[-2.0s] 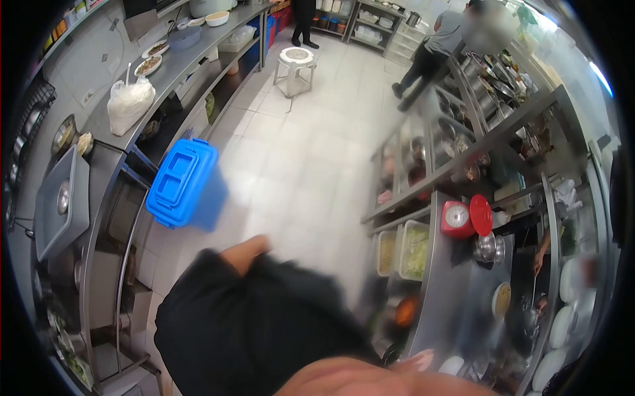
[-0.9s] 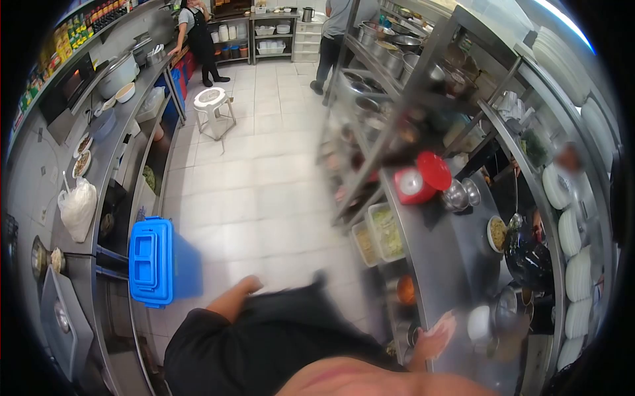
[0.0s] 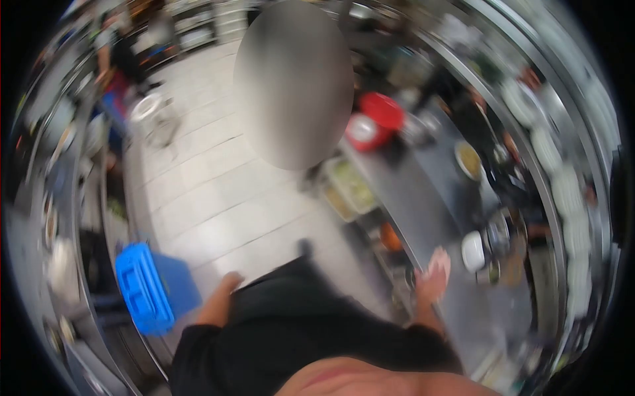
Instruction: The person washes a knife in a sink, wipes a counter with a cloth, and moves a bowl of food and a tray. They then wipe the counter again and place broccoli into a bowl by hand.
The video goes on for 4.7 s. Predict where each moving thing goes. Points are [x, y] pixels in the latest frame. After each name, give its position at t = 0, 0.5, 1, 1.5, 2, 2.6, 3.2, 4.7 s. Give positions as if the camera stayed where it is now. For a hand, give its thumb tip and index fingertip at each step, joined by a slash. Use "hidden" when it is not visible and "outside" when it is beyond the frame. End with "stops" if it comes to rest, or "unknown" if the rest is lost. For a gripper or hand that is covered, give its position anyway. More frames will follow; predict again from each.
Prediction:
white oval dish of noodles: [468, 160] [468, 160] [468, 160] [468, 160] [470, 157] [462, 168] [421, 191] [132, 76]
left hand: [243, 280]/[238, 282] [243, 279]/[241, 280] [250, 278]/[246, 280] [272, 257]/[269, 259] [308, 243]/[304, 241] [272, 258]/[270, 258] [205, 221]/[206, 223] [124, 85]/[127, 86]
right hand: [417, 274]/[437, 261] [421, 270]/[441, 263] [422, 269]/[438, 262] [461, 203]/[462, 204] [464, 170]/[459, 170] [458, 181]/[453, 179] [416, 214]/[416, 211] [241, 115]/[244, 116]

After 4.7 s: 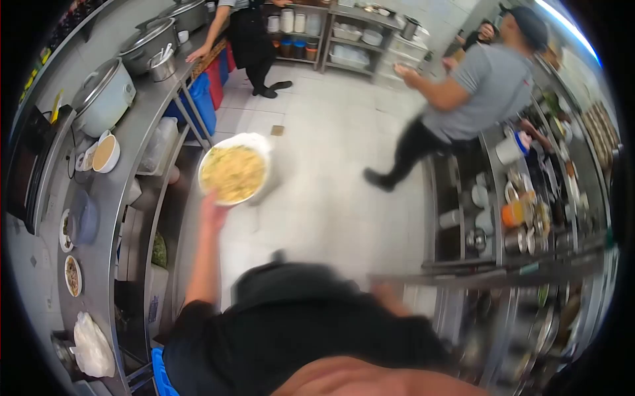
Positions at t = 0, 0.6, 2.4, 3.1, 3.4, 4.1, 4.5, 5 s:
white oval dish of noodles: [234, 173] [203, 55] [186, 46] [186, 46] [186, 46] [186, 46] [186, 46] hidden
left hand: [213, 191]/[219, 181] [194, 66]/[197, 66] [225, 177]/[227, 175] [258, 269]/[251, 264] [303, 343]/[292, 339] [319, 350]/[320, 342] outside/[367, 389] outside
right hand: [370, 292]/[371, 290] [360, 165]/[357, 167] [221, 240]/[222, 247] [221, 334]/[229, 328] [237, 369]/[237, 359] outside outside [257, 391]/[256, 388]

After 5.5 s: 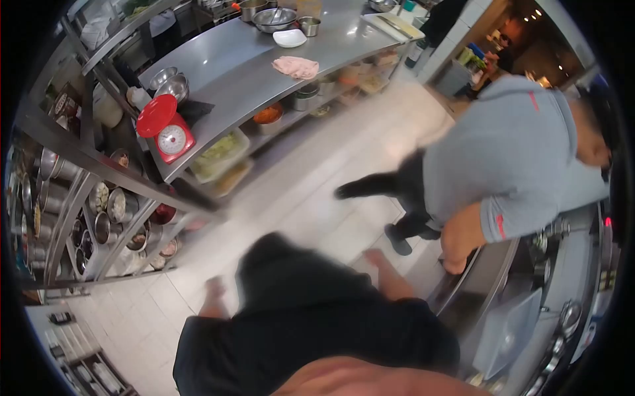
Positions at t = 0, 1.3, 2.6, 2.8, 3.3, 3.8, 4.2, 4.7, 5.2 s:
pink cloth: [296, 67] [236, 43] [253, 123] [288, 152] [246, 72] [223, 74] [193, 71] [258, 100] [266, 61]
left hand: [216, 279]/[218, 282] [228, 98]/[222, 99] [332, 174]/[334, 182] [364, 222]/[363, 227] [352, 221]/[349, 219] [312, 197]/[314, 197] [340, 189]/[349, 189] [314, 147]/[315, 156] [428, 168]/[428, 166]
right hand: [360, 254]/[364, 259] [231, 47]/[228, 42] [265, 121]/[259, 126] [291, 148]/[280, 154] [247, 76]/[238, 70] [226, 75]/[225, 74] [197, 71]/[192, 71] [252, 99]/[246, 103] [346, 142]/[342, 150]

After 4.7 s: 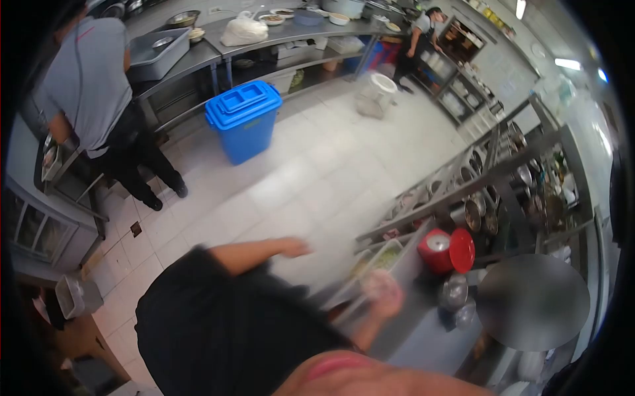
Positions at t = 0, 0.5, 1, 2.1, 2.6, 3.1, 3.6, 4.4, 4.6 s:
pink cloth: [380, 287] [388, 348] stops
large gray plastic tray: [157, 52] [157, 52] [157, 52] [157, 52] [157, 52] [157, 52] [154, 66] [154, 71] [157, 73]
left hand: [310, 252]/[303, 251] [152, 254]/[150, 258] [161, 276]/[159, 277] [162, 263]/[163, 266] [138, 218]/[140, 218] [112, 159]/[115, 159] [95, 83]/[100, 84] [109, 60]/[113, 60] [106, 71]/[111, 70]
right hand: [385, 292]/[390, 285] [261, 277]/[265, 269] [225, 306]/[230, 309] [268, 316]/[270, 314] [214, 216]/[214, 218] [176, 103]/[181, 103] [150, 57]/[150, 56] stops

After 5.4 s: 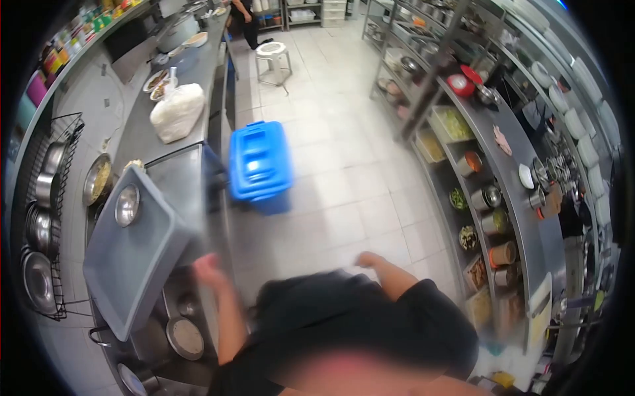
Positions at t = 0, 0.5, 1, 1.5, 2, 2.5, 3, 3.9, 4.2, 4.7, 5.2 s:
left hand: [202, 258]/[208, 261] [275, 181]/[286, 193] [330, 128]/[338, 140] [398, 99]/[401, 110] [437, 143]/[438, 137] [505, 138]/[508, 124] [506, 152]/[506, 142] [504, 163]/[506, 153] [506, 150]/[506, 139] [510, 146]/[510, 137] [510, 146]/[510, 136]
right hand: [351, 267]/[357, 266] [417, 292]/[416, 292] [425, 251]/[422, 250] [440, 243]/[436, 247] [479, 217]/[478, 225] [450, 266]/[443, 269] [444, 262]/[433, 267] [550, 180]/[551, 177] [547, 180]/[547, 181] [551, 183]/[553, 181] [550, 180]/[552, 182]

